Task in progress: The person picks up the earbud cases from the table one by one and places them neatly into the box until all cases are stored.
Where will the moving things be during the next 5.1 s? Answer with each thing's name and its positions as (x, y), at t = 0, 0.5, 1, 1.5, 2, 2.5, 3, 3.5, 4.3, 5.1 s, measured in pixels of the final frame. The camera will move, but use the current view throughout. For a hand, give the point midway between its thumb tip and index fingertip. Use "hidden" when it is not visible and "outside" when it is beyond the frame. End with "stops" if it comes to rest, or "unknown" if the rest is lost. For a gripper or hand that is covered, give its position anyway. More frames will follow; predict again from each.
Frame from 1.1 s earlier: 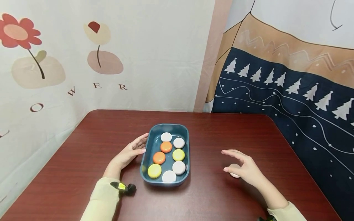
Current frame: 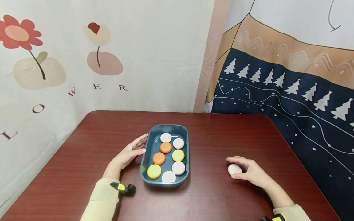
white round earbud case: (235, 171) (235, 171) (234, 170) (232, 169) (228, 166) (221, 162) (215, 158) (206, 154) (192, 152) (180, 153)
right hand: (225, 168) (225, 171) (224, 171) (222, 169) (218, 166) (212, 162) (206, 158) (196, 154) (182, 152) (170, 153)

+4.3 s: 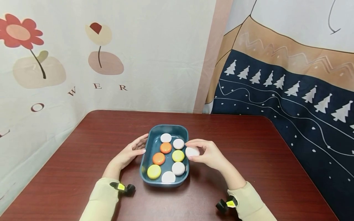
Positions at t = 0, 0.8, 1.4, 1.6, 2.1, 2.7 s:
white round earbud case: (192, 152) (180, 153) (173, 156) (172, 155) (167, 162) (167, 162)
right hand: (182, 152) (170, 153) (163, 154) (162, 154) (161, 154) (171, 146)

